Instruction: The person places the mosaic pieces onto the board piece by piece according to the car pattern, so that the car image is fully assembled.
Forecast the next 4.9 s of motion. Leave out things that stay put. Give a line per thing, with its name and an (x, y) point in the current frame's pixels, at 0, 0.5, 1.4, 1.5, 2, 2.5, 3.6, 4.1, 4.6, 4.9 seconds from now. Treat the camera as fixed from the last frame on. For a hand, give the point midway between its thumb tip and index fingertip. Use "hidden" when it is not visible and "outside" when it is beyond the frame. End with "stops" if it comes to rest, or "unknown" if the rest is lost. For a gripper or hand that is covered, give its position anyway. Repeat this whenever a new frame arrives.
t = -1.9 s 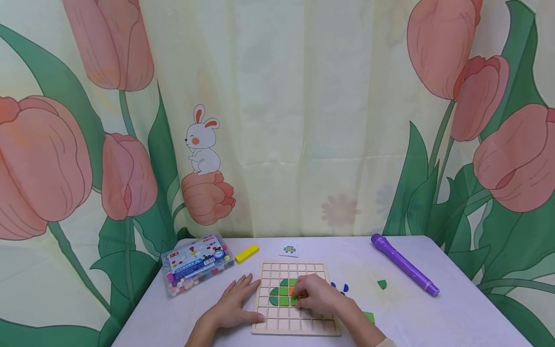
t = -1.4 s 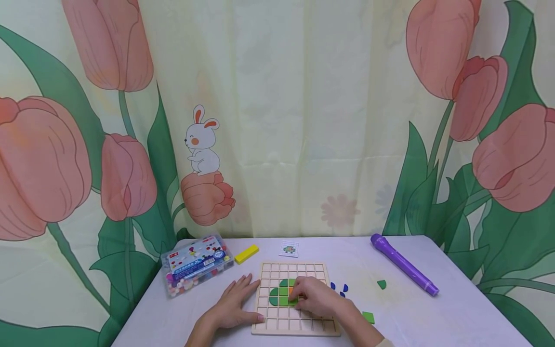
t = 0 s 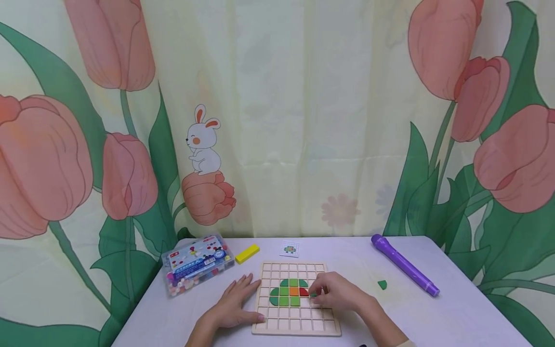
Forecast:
light green square tile: (369, 317) (369, 317) (363, 311) (362, 310) (356, 304) (345, 283) (318, 285) (305, 299) stops
right hand: (313, 301) (339, 300) (368, 314) (367, 313) (358, 307) (345, 283) (319, 287) (305, 302) stops

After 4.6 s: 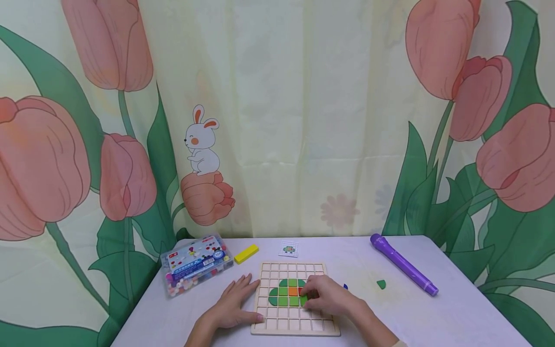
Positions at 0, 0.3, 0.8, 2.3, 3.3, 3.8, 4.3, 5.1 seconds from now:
right hand: (303, 305) (302, 305) (302, 307) (331, 278) (359, 274) (373, 278) (381, 285) (383, 286)

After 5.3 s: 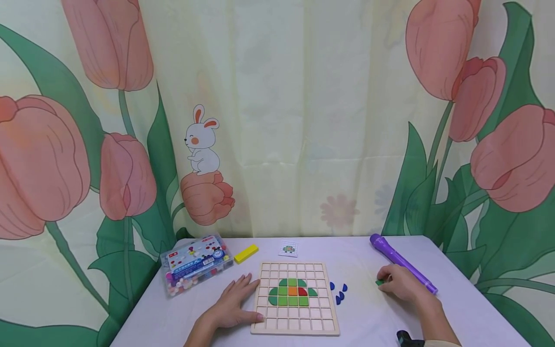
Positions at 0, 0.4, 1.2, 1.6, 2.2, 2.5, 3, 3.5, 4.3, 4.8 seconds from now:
dark green quarter-circle tile: (380, 281) (375, 284) (367, 284) (367, 283) (365, 282) (357, 281) (332, 276) (317, 292) (313, 300) (313, 301)
right hand: (381, 286) (377, 288) (368, 287) (367, 288) (366, 288) (359, 281) (336, 276) (320, 293) (316, 302) (315, 303)

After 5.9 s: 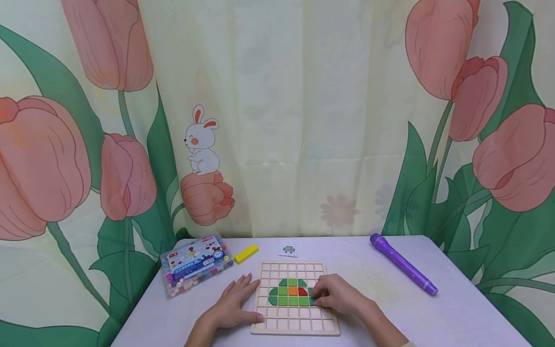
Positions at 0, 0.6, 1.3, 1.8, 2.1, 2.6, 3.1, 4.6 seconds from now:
blue semicircle tile: hidden hidden (345, 288) (344, 287) (344, 287) (346, 286) (345, 281) (291, 298)
right hand: (315, 303) (332, 283) (346, 285) (346, 290) (345, 290) (347, 289) (346, 286) (293, 300)

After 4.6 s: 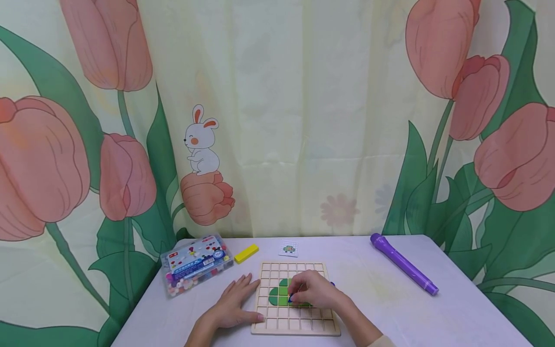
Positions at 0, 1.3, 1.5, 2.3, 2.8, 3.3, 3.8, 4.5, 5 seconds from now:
blue semicircle tile: (291, 298) (283, 313) stops
right hand: (293, 301) (287, 317) (286, 317) (286, 318) (293, 301) (308, 283) (322, 276) (334, 286) (334, 288)

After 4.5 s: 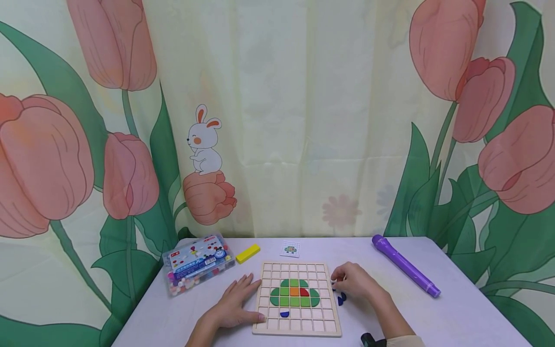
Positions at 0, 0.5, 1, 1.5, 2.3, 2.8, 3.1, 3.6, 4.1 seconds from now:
blue semicircle tile: (334, 285) (334, 285) (335, 285) (336, 284) (326, 275) (309, 279) (299, 286) (287, 298) (283, 309)
right hand: (336, 287) (336, 289) (339, 289) (340, 288) (327, 280) (310, 282) (301, 290) (288, 303) (285, 313)

